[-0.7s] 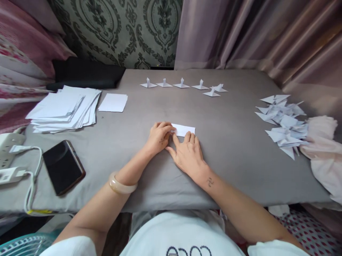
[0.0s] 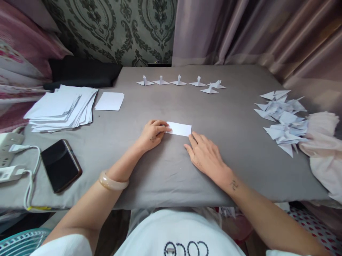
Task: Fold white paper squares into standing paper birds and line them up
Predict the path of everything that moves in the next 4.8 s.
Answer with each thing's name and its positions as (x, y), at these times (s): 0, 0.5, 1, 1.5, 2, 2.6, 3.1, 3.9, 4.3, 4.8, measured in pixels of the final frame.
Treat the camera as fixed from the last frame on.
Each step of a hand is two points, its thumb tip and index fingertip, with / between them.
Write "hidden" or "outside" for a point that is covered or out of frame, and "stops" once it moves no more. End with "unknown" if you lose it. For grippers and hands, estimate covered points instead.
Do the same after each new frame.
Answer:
folded white paper sheet: (179, 129) (184, 131) (185, 129) (187, 132) (188, 126) (185, 129) stops
left hand: (163, 131)/(171, 131) (184, 136)/(186, 131) (180, 119)/(181, 124) (188, 126)/(185, 127) (184, 127)/(186, 126) (180, 133)/(182, 133) (180, 131)/(180, 134) (179, 128)/(178, 134) stops
right hand: (186, 145)/(189, 135) (194, 134)/(192, 138) (205, 117)/(190, 124) (188, 130)/(187, 129) (191, 128)/(189, 127) (192, 134)/(186, 133) (190, 129)/(189, 134) (188, 128)/(192, 134) stops

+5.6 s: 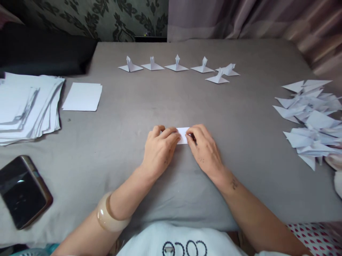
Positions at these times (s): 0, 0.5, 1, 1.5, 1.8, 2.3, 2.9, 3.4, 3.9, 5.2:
folded white paper sheet: (182, 135) (183, 135) (183, 134) (183, 135) (184, 136) (185, 136) (187, 128) (195, 120) (176, 133) (171, 126)
left hand: (177, 138)/(181, 137) (173, 141)/(181, 137) (175, 140)/(180, 138) (176, 141)/(180, 140) (181, 144)/(182, 140) (179, 142)/(177, 135) (181, 137)/(179, 136) (196, 133)/(192, 130) (169, 141)/(175, 138) (171, 137)/(171, 139)
right hand: (189, 135)/(185, 134) (181, 142)/(184, 140) (178, 141)/(183, 133) (191, 142)/(191, 133) (201, 143)/(195, 134) (200, 136)/(192, 125) (191, 144)/(190, 144) (199, 136)/(196, 129) (190, 146)/(181, 137) (179, 129)/(176, 122)

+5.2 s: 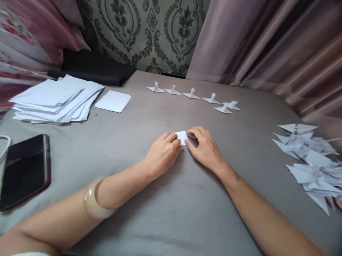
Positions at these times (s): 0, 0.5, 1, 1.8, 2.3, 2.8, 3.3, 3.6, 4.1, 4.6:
left hand: (180, 146)/(179, 149) (173, 144)/(174, 144) (176, 144)/(175, 144) (174, 145)/(172, 148) (173, 141)/(171, 145) (175, 141)/(170, 146) stops
right hand: (188, 141)/(186, 135) (190, 148)/(182, 138) (184, 144)/(182, 143) (187, 145)/(186, 147) (188, 144)/(189, 149) (187, 142)/(190, 147) (187, 141)/(190, 146) (186, 142)/(189, 146) (191, 142)/(195, 143) (182, 145)/(182, 138)

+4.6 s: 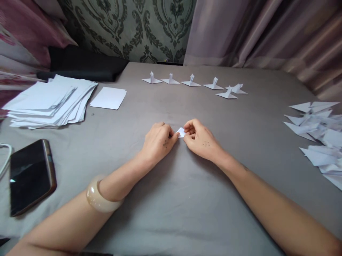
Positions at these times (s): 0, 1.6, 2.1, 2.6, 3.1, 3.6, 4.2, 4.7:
folded white paper sheet: (181, 132) (180, 134) (184, 135) (187, 126) (187, 128) (196, 125) (195, 126) (190, 126)
left hand: (177, 134)/(171, 137) (175, 136)/(173, 136) (177, 139)/(177, 138) (178, 133)/(181, 130) (184, 129)/(180, 123) (195, 120)/(193, 114) (192, 121)/(192, 115) (193, 123)/(191, 115)
right hand: (185, 137)/(185, 130) (186, 134)/(188, 123) (193, 134)/(187, 129) (190, 127)/(186, 126) (182, 139)/(184, 125) (207, 120)/(196, 122) (203, 123)/(196, 119) (195, 127)/(192, 124)

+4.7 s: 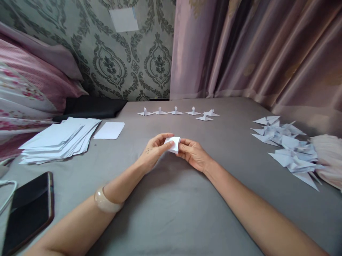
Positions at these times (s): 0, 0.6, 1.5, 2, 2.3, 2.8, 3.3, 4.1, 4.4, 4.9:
folded white paper sheet: (173, 144) (179, 147) (169, 144) (174, 142) (175, 142) (178, 142) (175, 144) (174, 150) (173, 150) (172, 152)
left hand: (174, 142)/(174, 137) (179, 145)/(184, 146) (174, 142)/(175, 145) (174, 140)/(179, 141) (175, 141)/(180, 142) (176, 143)/(181, 142) (172, 141)/(171, 138) (168, 151)/(174, 147) (175, 165)/(174, 156) (174, 164)/(169, 166)
right hand: (176, 145)/(176, 143) (180, 138)/(181, 139) (175, 144)/(173, 142) (178, 141)/(178, 139) (176, 140)/(180, 141) (177, 140)/(181, 142) (180, 142)/(180, 142) (181, 150)/(175, 147) (186, 156)/(177, 152) (184, 165)/(180, 165)

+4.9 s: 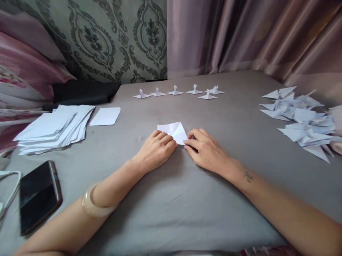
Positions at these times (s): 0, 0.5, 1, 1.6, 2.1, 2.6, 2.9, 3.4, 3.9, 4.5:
left hand: (177, 145)/(172, 147) (170, 146)/(175, 147) (174, 145)/(176, 146) (176, 141)/(175, 145) (176, 139)/(176, 143) (176, 140)/(176, 142) (176, 140)/(176, 142) (175, 140)/(174, 141) (171, 140)/(173, 140) (174, 140)/(175, 142)
right hand: (187, 145)/(183, 146) (189, 145)/(188, 149) (189, 145)/(188, 147) (188, 144)/(188, 147) (189, 143)/(190, 147) (189, 143)/(192, 145) (193, 142)/(195, 143) (186, 148)/(179, 150) (179, 153)/(176, 143) (186, 145)/(187, 140)

